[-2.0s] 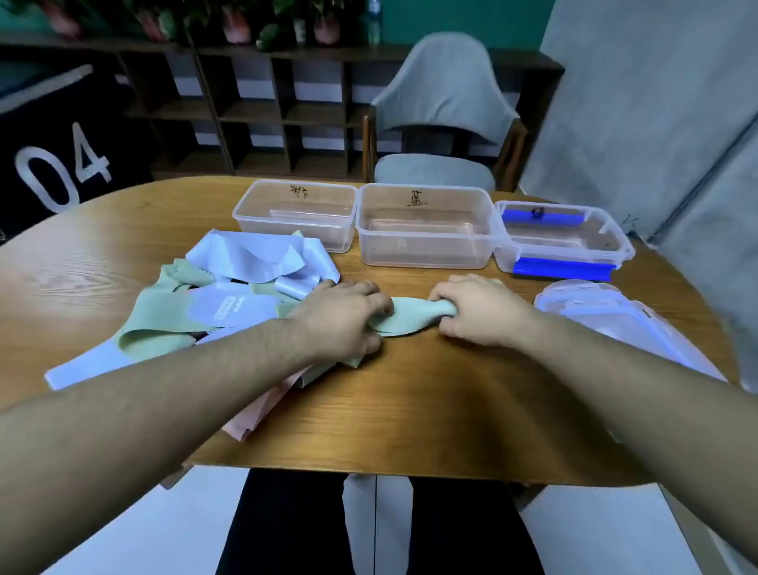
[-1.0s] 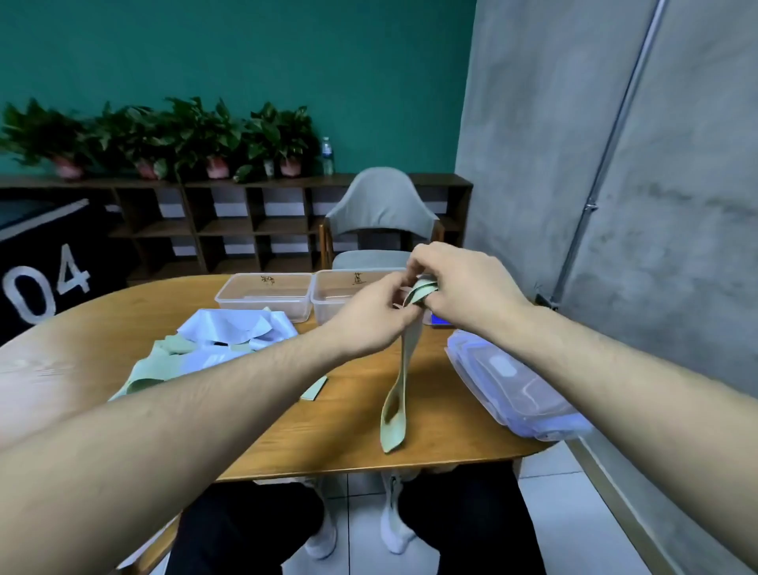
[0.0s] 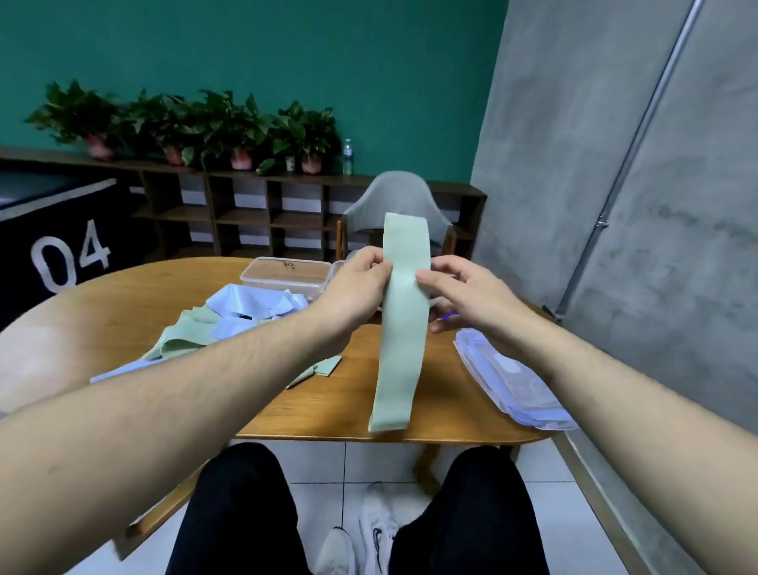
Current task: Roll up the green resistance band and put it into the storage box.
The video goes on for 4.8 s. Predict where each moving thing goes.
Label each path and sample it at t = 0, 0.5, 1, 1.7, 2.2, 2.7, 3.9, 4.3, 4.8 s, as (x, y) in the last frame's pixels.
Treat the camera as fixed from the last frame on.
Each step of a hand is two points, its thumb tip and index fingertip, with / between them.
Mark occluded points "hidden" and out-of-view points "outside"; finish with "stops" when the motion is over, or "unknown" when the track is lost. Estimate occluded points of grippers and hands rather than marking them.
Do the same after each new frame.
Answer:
green resistance band: (403, 322) (396, 337) (390, 371) (392, 365) stops
left hand: (392, 258)/(402, 267) (377, 282)/(380, 276) (374, 331)/(376, 317) (387, 390)/(392, 382) (389, 427)/(392, 406) (385, 416)/(390, 409) (390, 424)/(390, 420) (388, 414)/(392, 407) (389, 421)/(392, 407)
right hand: (416, 273)/(413, 273) (399, 304)/(394, 310) (398, 347)/(397, 342) (408, 383)/(403, 377) (405, 427)/(398, 412) (400, 419)/(395, 411) (403, 424)/(397, 421) (402, 414)/(399, 412) (403, 422)/(402, 411)

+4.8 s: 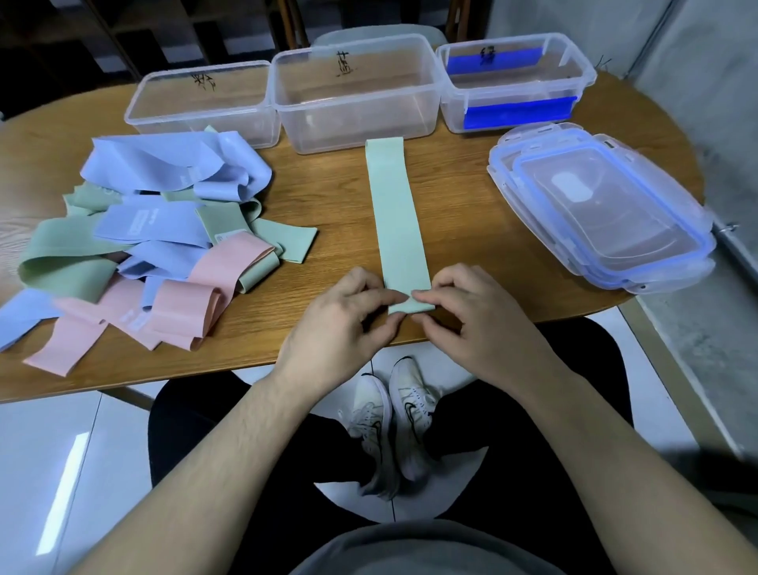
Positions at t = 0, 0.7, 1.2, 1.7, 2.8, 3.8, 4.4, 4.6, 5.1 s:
green resistance band: (398, 230) (391, 232) (390, 227) (391, 225) (396, 236) (395, 229) (396, 246) stops
left hand: (401, 315)/(403, 294) (399, 303)/(404, 293) (393, 302)/(394, 287) (393, 302)/(394, 282) (395, 306)/(396, 296) (391, 304)/(399, 277) (394, 321)/(405, 299) (390, 314)/(397, 303) (391, 313)/(395, 292)
right hand: (422, 312)/(419, 294) (423, 300)/(415, 293) (423, 292)/(410, 275) (420, 295)/(413, 281) (416, 310)/(417, 296) (415, 292)/(410, 279) (415, 313)/(411, 304) (414, 309)/(405, 294) (413, 311)/(406, 293)

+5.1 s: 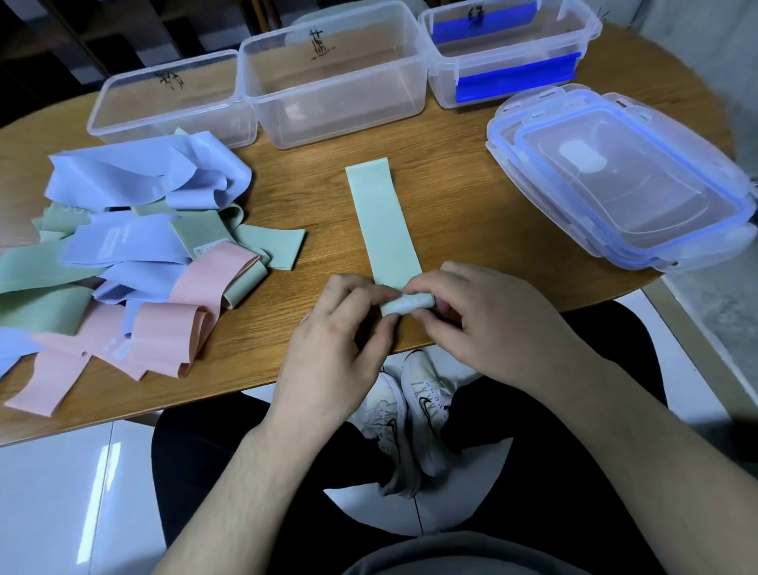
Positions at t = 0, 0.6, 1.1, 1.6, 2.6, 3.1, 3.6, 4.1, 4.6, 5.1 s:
green resistance band: (386, 239) (387, 235) (389, 253) (390, 256) (386, 249) (385, 243) (385, 241) (383, 238) (395, 266) (396, 268)
left hand: (392, 318)/(395, 294) (391, 312)/(396, 281) (393, 329)/(395, 300) (396, 331)/(397, 307) (392, 312)/(393, 284) (387, 305)/(393, 279) (391, 302)/(390, 264) (392, 294)/(387, 258) (396, 318)/(394, 289) (394, 320)/(395, 291)
right hand: (416, 313)/(407, 293) (415, 308)/(406, 284) (418, 323)/(411, 303) (419, 331)/(406, 299) (414, 312)/(402, 287) (408, 309)/(399, 277) (407, 283)/(395, 261) (408, 285)/(395, 258) (414, 313)/(404, 291) (415, 320)/(404, 279)

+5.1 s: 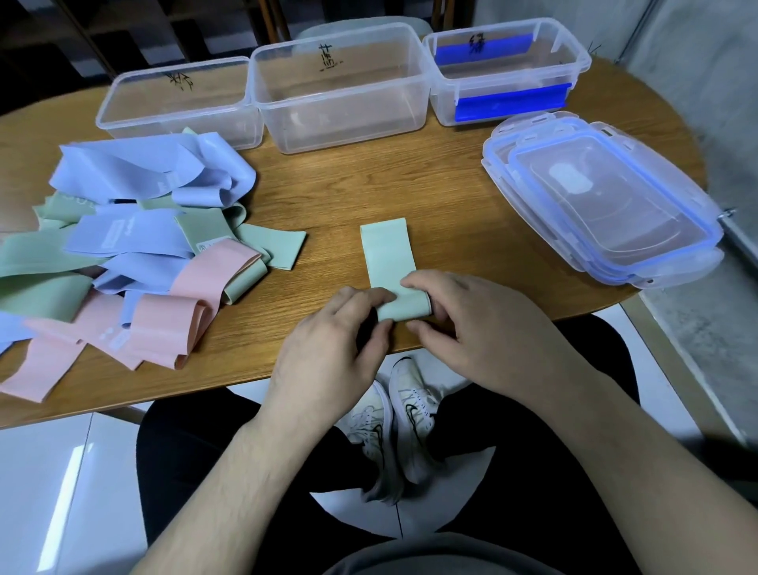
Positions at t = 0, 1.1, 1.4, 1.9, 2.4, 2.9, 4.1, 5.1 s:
green resistance band: (393, 273) (390, 260) (389, 260) (390, 264) (400, 300) (400, 294) (398, 273) (393, 249)
left hand: (389, 322)/(391, 294) (386, 309)/(383, 278) (385, 300)/(380, 265) (386, 286)/(381, 256) (394, 326)/(390, 292) (389, 312)/(391, 284) (387, 304)/(385, 259) (391, 268)/(363, 234)
right hand: (409, 323)/(400, 283) (405, 301)/(394, 272) (405, 298)/(390, 256) (406, 285)/(395, 263) (414, 321)/(403, 295) (417, 316)/(407, 282) (408, 289)/(392, 249) (388, 270)/(413, 239)

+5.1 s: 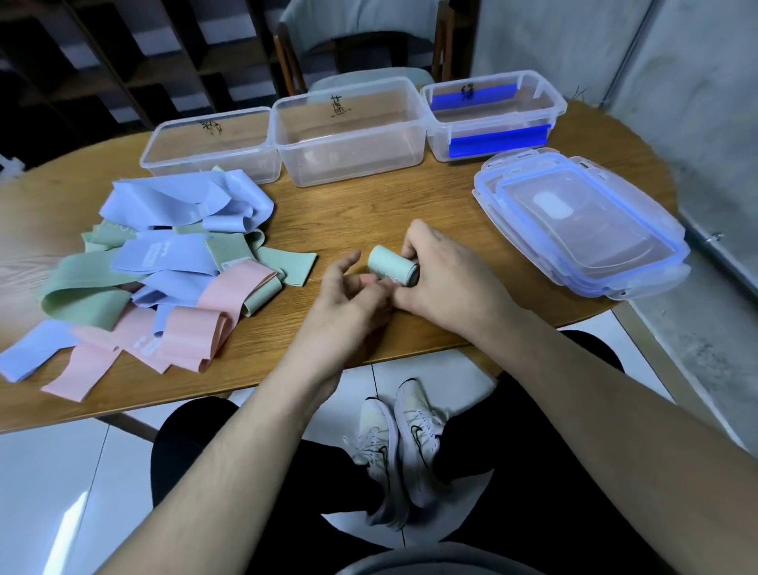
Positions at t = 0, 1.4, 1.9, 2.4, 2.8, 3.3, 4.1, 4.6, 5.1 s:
green resistance band: (392, 266) (463, 254) (453, 181) (460, 98) (469, 90) (448, 116) stops
left hand: (390, 281)/(366, 253) (468, 262)/(450, 230) (458, 205)/(460, 174) (459, 116)/(459, 81) (453, 106)/(446, 99) (448, 117)/(449, 113) (447, 116)/(451, 110) (444, 110)/(447, 103) (385, 177)/(374, 190)
right hand: (388, 285)/(410, 257) (441, 303)/(453, 234) (430, 226)/(451, 158) (473, 103)/(471, 88) (479, 96)/(479, 76) (454, 118)/(455, 116) (445, 122)/(450, 127) (464, 95)/(466, 95) (423, 123)/(418, 132)

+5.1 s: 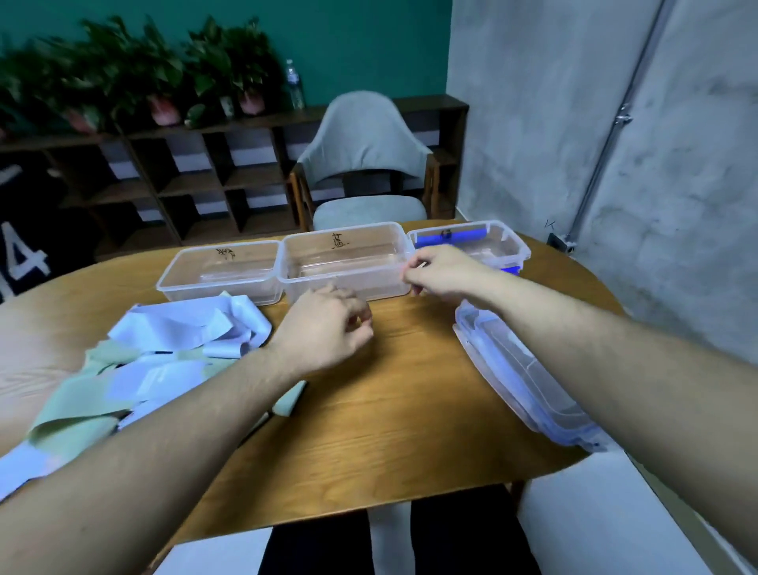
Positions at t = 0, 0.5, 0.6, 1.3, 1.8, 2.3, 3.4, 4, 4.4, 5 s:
green resistance band: (288, 400) (288, 400) (288, 400) (278, 405) (299, 401) (334, 416) (437, 462) (431, 447) (379, 404) (387, 395)
left hand: (371, 324)/(362, 329) (283, 416)/(282, 385) (277, 421)/(272, 385) (264, 422)/(264, 383) (267, 422)/(278, 397) (292, 418)/(295, 376) (416, 399)/(430, 367) (374, 318)/(378, 313) (326, 319)/(335, 309) (361, 315)/(363, 318)
right hand: (407, 275)/(402, 282) (322, 386)/(319, 378) (308, 393)/(300, 383) (274, 400)/(282, 392) (311, 402)/(337, 409) (360, 421)/(375, 425) (439, 355)/(408, 372) (414, 395)/(416, 399) (372, 361)/(374, 357) (387, 348)/(389, 349)

